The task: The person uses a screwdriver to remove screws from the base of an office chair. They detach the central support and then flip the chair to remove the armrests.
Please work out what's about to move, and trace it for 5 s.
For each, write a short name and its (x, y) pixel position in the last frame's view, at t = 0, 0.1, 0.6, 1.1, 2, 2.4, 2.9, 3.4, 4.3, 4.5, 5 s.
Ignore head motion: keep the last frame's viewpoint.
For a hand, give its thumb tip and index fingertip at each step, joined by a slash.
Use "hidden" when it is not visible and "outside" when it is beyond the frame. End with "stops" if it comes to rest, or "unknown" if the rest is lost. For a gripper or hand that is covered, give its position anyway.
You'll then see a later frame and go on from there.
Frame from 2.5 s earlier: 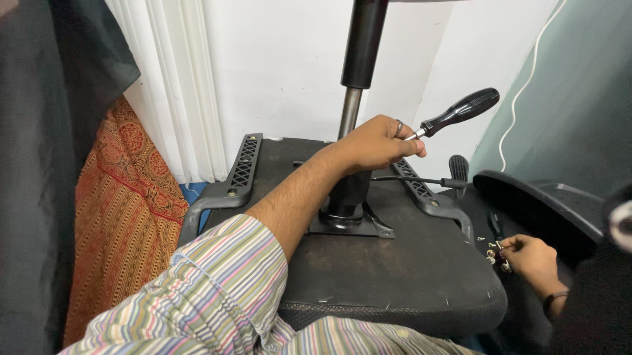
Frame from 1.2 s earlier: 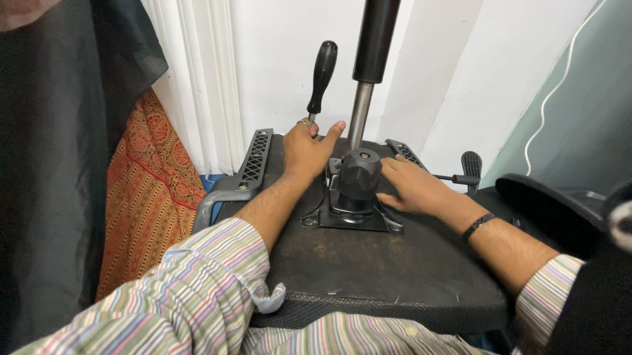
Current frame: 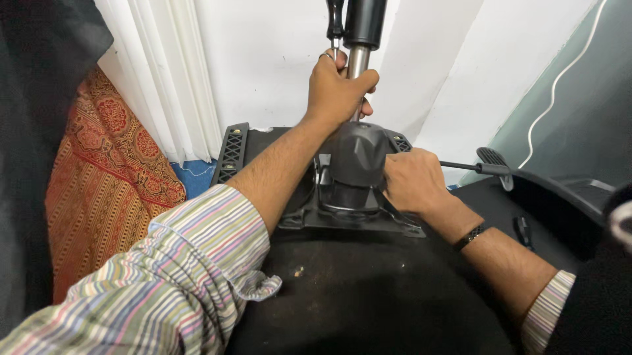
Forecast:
black-handled screwdriver: (335, 35) (337, 28) (314, 50) (292, 69) (252, 103) (271, 116) (273, 119) (272, 120) (217, 103) (193, 136) (148, 158)
chair base with gas column and mounting plate: (354, 133) (353, 121) (347, 113) (332, 135) (315, 117) (318, 126) (308, 111) (325, 104) (293, 113) stops
black chair seat with armrests: (351, 251) (351, 251) (351, 251) (351, 251) (351, 251) (351, 251) (351, 251) (351, 251) (351, 251) (351, 251) (315, 197)
left hand: (372, 75)/(345, 65) (369, 74)/(345, 58) (337, 72)/(349, 80) (330, 101)/(343, 111) (272, 121)/(267, 133) (287, 138)/(280, 150) (289, 141)/(283, 152) (287, 136)/(282, 148) (246, 132)/(226, 135) (223, 163)/(194, 168) (202, 172)/(163, 190)
right hand: (382, 177)/(388, 172) (382, 169)/(377, 155) (351, 169)/(380, 165) (343, 172)/(371, 168) (344, 143)/(379, 152) (348, 137)/(385, 147) (330, 121)/(363, 126) (346, 107)/(360, 124) (381, 128)/(400, 117) (423, 172)/(438, 178) (444, 195)/(448, 209)

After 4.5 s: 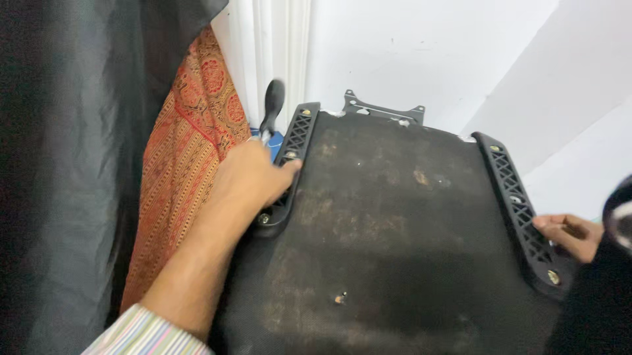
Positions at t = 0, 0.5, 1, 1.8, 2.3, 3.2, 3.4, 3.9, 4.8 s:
black-handled screwdriver: (268, 126) (216, 143) (274, 132) (277, 155) (259, 170) (253, 149) (252, 151) (251, 150) (423, 156)
black chair seat with armrests: (395, 232) (386, 210) (387, 194) (376, 157) (369, 197) (397, 192) (396, 195) (395, 202) (381, 211)
left hand: (295, 164)/(261, 161) (268, 168)/(225, 180) (291, 141)/(274, 147) (305, 163)/(285, 175) (300, 189)/(278, 188) (292, 172)/(265, 175) (287, 172)/(259, 175) (282, 174)/(255, 174) (410, 180)/(423, 180)
right hand: (529, 217)/(544, 226) (548, 251)/(546, 268) (504, 185)/(511, 210) (442, 194)/(439, 215) (438, 264)/(478, 210) (417, 288)/(461, 249) (431, 287)/(455, 245) (444, 281)/(457, 248) (432, 138)/(457, 88)

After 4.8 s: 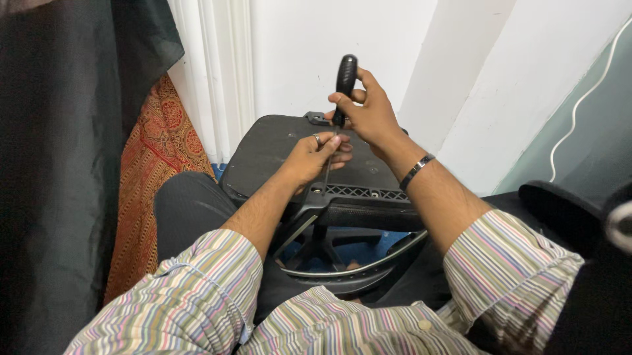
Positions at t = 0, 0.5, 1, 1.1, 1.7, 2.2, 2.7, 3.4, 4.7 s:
black-handled screwdriver: (339, 118) (333, 125) (329, 122) (329, 120) (332, 123) (333, 121) (337, 119) (339, 118) (324, 123)
left hand: (335, 139)/(346, 142) (322, 172)/(327, 171) (320, 170)/(326, 169) (320, 170)/(326, 168) (322, 172)/(326, 168) (320, 168)/(324, 168) (338, 116)/(341, 113) (346, 126)/(347, 124) (316, 178)/(318, 175)
right hand: (336, 97)/(347, 72) (323, 107)/(347, 55) (314, 107)/(336, 59) (313, 105)/(337, 58) (321, 104)/(343, 62) (326, 87)/(345, 66) (331, 86)/(337, 69) (345, 55)/(344, 80) (321, 64)/(319, 72)

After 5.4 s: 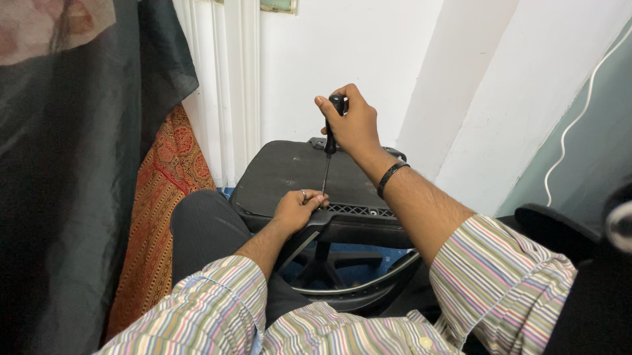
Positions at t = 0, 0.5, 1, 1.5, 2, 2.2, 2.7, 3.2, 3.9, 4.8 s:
left hand: (321, 197)/(324, 196) (319, 197)/(324, 197) (321, 197)/(324, 195) (322, 196)/(324, 200) (332, 157)/(333, 161) (332, 148)/(336, 147) (345, 153)/(334, 147) (329, 151)/(327, 144) (335, 149)/(332, 146) (338, 149)/(330, 140)
right hand: (318, 100)/(332, 105) (318, 101)/(328, 106) (326, 97)/(322, 91) (330, 100)/(323, 92) (330, 99)/(331, 100) (333, 104)/(328, 102) (343, 99)/(344, 102) (319, 108)/(323, 103) (332, 93)/(325, 97) (337, 96)/(325, 94)

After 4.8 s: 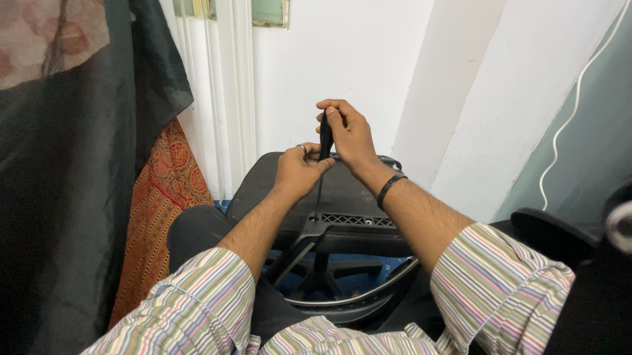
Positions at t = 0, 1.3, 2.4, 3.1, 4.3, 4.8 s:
left hand: (332, 161)/(324, 152) (336, 158)/(331, 145) (302, 192)/(311, 198) (307, 215)/(310, 202) (309, 224)/(309, 200) (314, 215)/(318, 201)
right hand: (328, 110)/(317, 108) (333, 114)/(322, 106) (334, 115)/(332, 104) (336, 112)/(328, 98) stops

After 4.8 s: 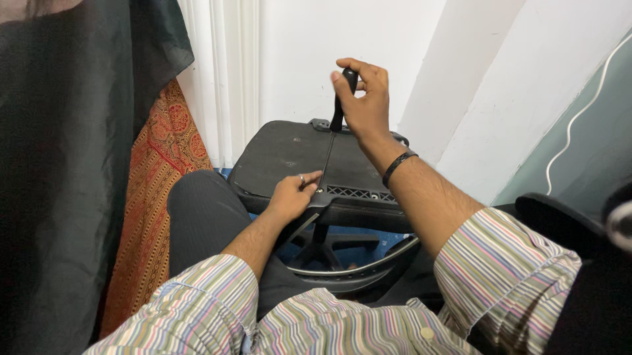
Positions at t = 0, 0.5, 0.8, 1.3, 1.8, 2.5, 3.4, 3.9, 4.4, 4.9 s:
black-handled screwdriver: (336, 126) (334, 127) (331, 127) (336, 124) (365, 166) (357, 175) stops
left hand: (315, 186)/(319, 172) (330, 170)/(322, 166) (330, 169)/(323, 168) (330, 172)/(320, 165) (319, 191)/(311, 192) (319, 189)/(325, 186) (318, 192)/(324, 189) (321, 192)/(316, 192) (324, 190)/(309, 190) (327, 192)/(316, 192)
right hand: (335, 71)/(337, 60) (330, 88)/(337, 60) (325, 89)/(327, 63) (331, 87)/(337, 65) (368, 167)/(390, 159) (363, 187)/(375, 178) stops

